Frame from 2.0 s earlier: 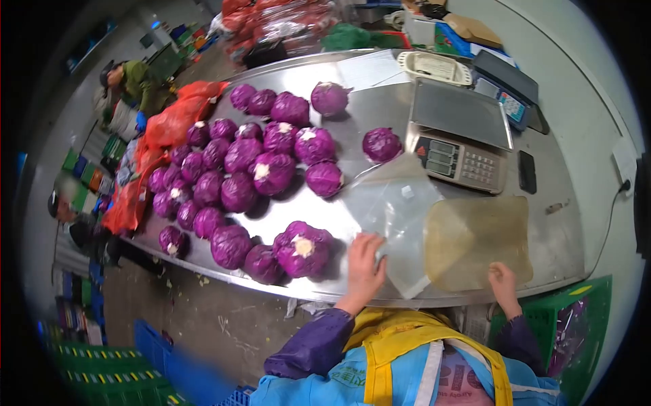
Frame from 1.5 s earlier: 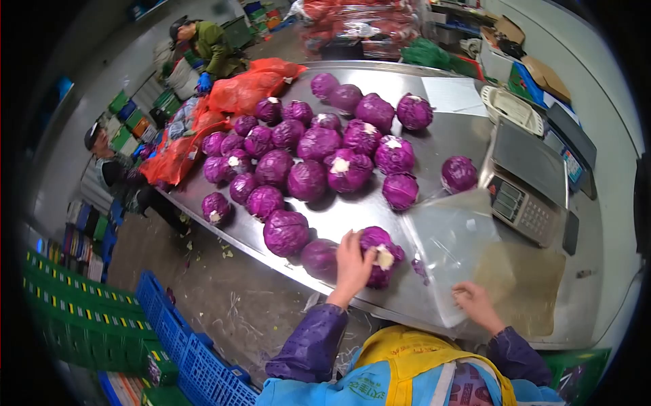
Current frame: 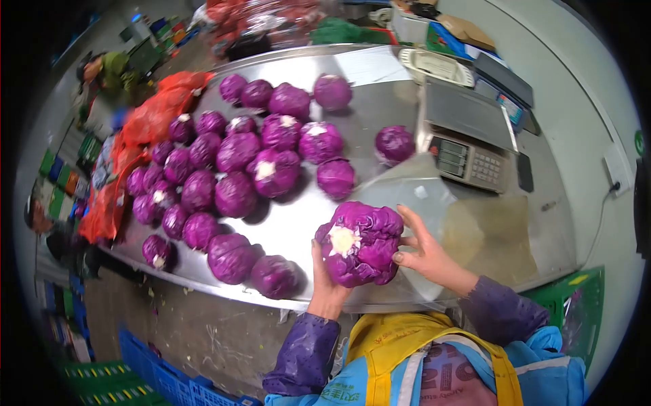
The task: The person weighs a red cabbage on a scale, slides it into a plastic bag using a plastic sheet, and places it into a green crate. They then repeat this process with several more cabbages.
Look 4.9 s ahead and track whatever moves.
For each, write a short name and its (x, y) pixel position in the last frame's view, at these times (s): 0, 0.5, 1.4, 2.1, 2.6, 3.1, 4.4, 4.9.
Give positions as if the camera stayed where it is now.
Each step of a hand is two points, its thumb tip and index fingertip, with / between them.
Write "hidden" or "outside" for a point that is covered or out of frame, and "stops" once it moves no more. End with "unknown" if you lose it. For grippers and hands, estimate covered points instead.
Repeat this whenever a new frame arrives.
large lumpy red cabbage with white stem: (359, 244) (494, 241) (494, 240) (519, 242) (513, 273) (515, 273) (520, 289) (519, 290)
yellowish translucent plastic sheet: (490, 240) (490, 240) (476, 247) (497, 243) (490, 274) (495, 279) (500, 284) (499, 285)
clear plastic bag: (412, 208) (412, 208) (412, 208) (412, 208) (412, 208) (412, 208) (437, 229) (440, 234)
left hand: (313, 238)/(342, 226) (483, 224)/(482, 224) (443, 226)/(444, 237) (505, 239)/(489, 231) (507, 281)/(491, 269) (495, 266)/(481, 259) (439, 281)/(437, 271) (448, 250)/(447, 249)
right hand: (392, 256)/(403, 208) (517, 236)/(511, 226) (527, 234)/(536, 233) (532, 228)/(534, 217) (510, 282)/(530, 250) (509, 293)/(535, 257) (509, 313)/(540, 274) (509, 314)/(539, 275)

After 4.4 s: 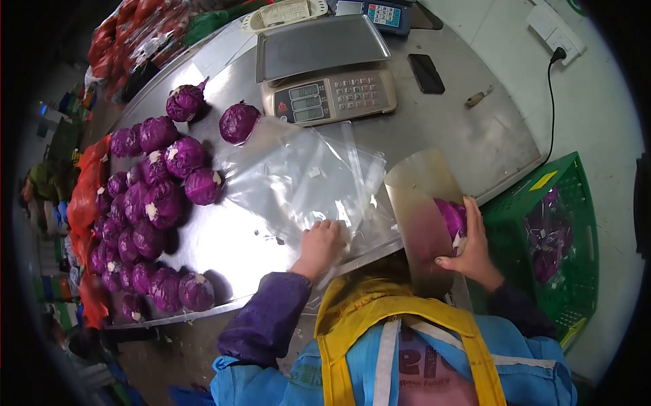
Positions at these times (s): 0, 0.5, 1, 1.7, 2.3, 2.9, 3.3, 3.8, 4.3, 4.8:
large lumpy red cabbage with white stem: (442, 226) (441, 228) (422, 232) (414, 229) (419, 220) (407, 203) (390, 216) (388, 223) (396, 224) (397, 178)
yellowish translucent plastic sheet: (427, 218) (427, 221) (408, 226) (408, 230) (421, 236) (402, 223) (399, 227) (394, 226) (394, 222) (398, 194)
clear plastic bag: (313, 188) (315, 195) (317, 188) (342, 181) (372, 166) (347, 171) (357, 160) (369, 147) (385, 187) (395, 183)
left hand: (342, 242)/(334, 232) (334, 206)/(336, 204) (347, 197)/(353, 193) (366, 191)/(374, 184) (412, 181)/(418, 171) (368, 194)/(391, 198) (357, 193)/(386, 199) (350, 197)/(377, 203) (364, 255)/(367, 254) (366, 198)/(366, 211)
right hand: (439, 259)/(469, 199) (439, 262)/(467, 201) (434, 263)/(433, 203) (418, 257)/(426, 198) (422, 250)/(434, 193) (403, 222)/(425, 174) (436, 170)/(436, 163) (424, 190)/(417, 178) (437, 258)/(431, 238) (433, 195)/(428, 210)

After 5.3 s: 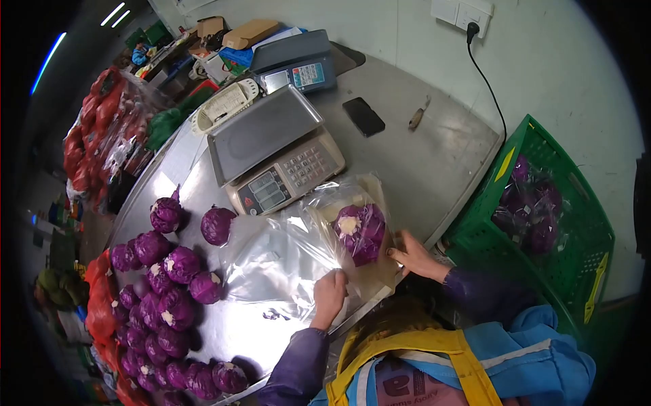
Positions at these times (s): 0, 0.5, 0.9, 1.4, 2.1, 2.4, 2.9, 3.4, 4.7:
large lumpy red cabbage with white stem: (359, 232) (344, 213) (366, 221) (364, 214) (361, 204) (359, 223) (363, 225) (363, 225) (365, 234)
yellowish translucent plastic sheet: (361, 239) (343, 218) (382, 206) (373, 181) (429, 114) (414, 140) stops
clear plastic bag: (351, 233) (339, 226) (361, 227) (365, 215) (371, 229) (359, 249) (361, 248) (362, 244) (358, 238)
left hand: (341, 270)/(343, 277) (280, 229)/(294, 246) (324, 235)/(337, 248) (360, 218)/(374, 233) (355, 280)/(366, 280) (363, 317)/(371, 310) (349, 312)/(362, 312) (322, 306)/(312, 276) (326, 219)/(346, 219)
right hand: (388, 247)/(396, 239) (386, 189)/(391, 208) (395, 184)/(405, 188) (393, 217)/(369, 189) (400, 149)/(395, 121) (366, 240)/(355, 217) (359, 324)/(363, 315) (467, 322)/(459, 307) (394, 230)/(393, 200)

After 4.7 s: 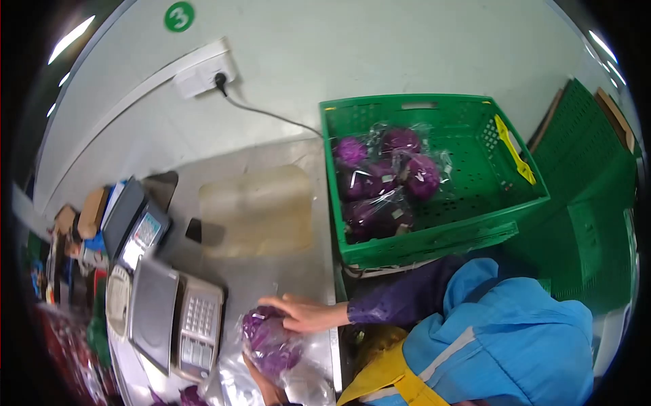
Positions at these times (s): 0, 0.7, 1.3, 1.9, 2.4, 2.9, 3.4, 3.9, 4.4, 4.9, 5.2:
large lumpy red cabbage with white stem: (272, 339) (453, 178) (449, 198) (443, 199) hidden hidden hidden hidden hidden hidden hidden
large round red cabbage: outside outside outside outside outside outside outside outside (251, 377) (304, 297) (313, 308)
clear plastic bag: (273, 343) (446, 174) (446, 196) (442, 197) hidden hidden hidden hidden hidden hidden hidden
clear plastic bag: (232, 384) (232, 384) (232, 384) (232, 384) (232, 384) (232, 384) (232, 384) (232, 384) (232, 384) (264, 380) (260, 385)
left hand: (241, 350)/(255, 334) (419, 185)/(433, 206) (444, 202)/(434, 174) (425, 222)/(418, 194) (334, 308)/(329, 301) outside outside unknown
right hand: (288, 319)/(264, 299) (462, 152)/(449, 158) (449, 189)/(445, 194) (451, 175)/(459, 188) (378, 179)/(381, 174) (278, 377)/(273, 379) outside outside (219, 371)/(231, 378) (294, 290)/(285, 300) (301, 308)/(292, 313)

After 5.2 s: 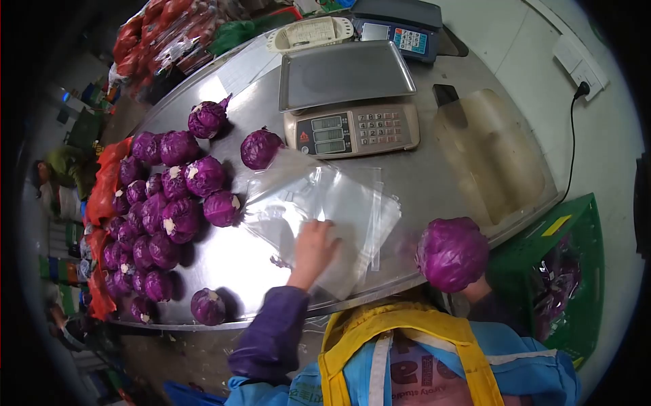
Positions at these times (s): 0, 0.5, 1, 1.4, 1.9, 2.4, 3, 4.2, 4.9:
large round red cabbage: (453, 254) (432, 269) (357, 270) (343, 264) (348, 280) (426, 273) (450, 279) (402, 214) (403, 200)
yellowish translucent plastic sheet: (488, 154) (488, 154) (488, 154) (488, 154) (488, 154) (488, 154) (458, 168) (391, 230) (399, 219)
clear plastic bag: (328, 218) (327, 218) (309, 220) (278, 241) (301, 222) (311, 221) stops
left hand: (334, 240)/(328, 224) (342, 242)/(340, 238) (313, 259)/(318, 253) (280, 275)/(284, 268) (284, 265)/(286, 257) (406, 198)/(395, 181) (419, 152)/(426, 139) (329, 240)/(328, 239) (388, 214)/(381, 206)
right hand: (465, 247)/(446, 235) (464, 253)/(432, 247) (380, 234)/(355, 244) (353, 234)/(327, 248) (353, 252)/(336, 259) (462, 248)/(436, 250) (497, 253)/(470, 250) (449, 207)/(468, 191) (418, 199)/(431, 177)

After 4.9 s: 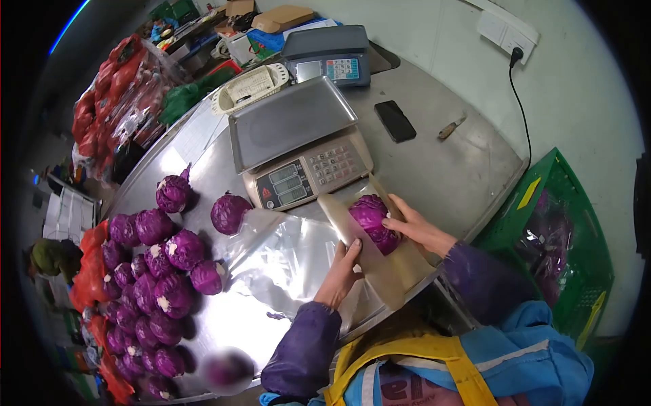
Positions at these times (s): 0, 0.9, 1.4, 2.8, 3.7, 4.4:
large round red cabbage: (372, 225) (419, 260) (432, 262) (431, 270) (427, 258) (444, 251)
yellowish translucent plastic sheet: (374, 244) (383, 277) (411, 281) (446, 264) (462, 263) (463, 256)
clear plastic bag: (290, 264) (290, 264) (306, 268) (338, 242) (336, 246) (347, 242)
left hand: (361, 243)/(354, 237) (421, 296)/(400, 280) (322, 277)/(319, 272) (375, 259)/(379, 253) (362, 252)/(365, 249) (366, 258)/(366, 256)
right hand: (384, 221)/(392, 195) (421, 285)/(426, 227) (435, 289)/(441, 232) (440, 291)/(437, 241) (431, 275)/(438, 231) (452, 265)/(451, 225)

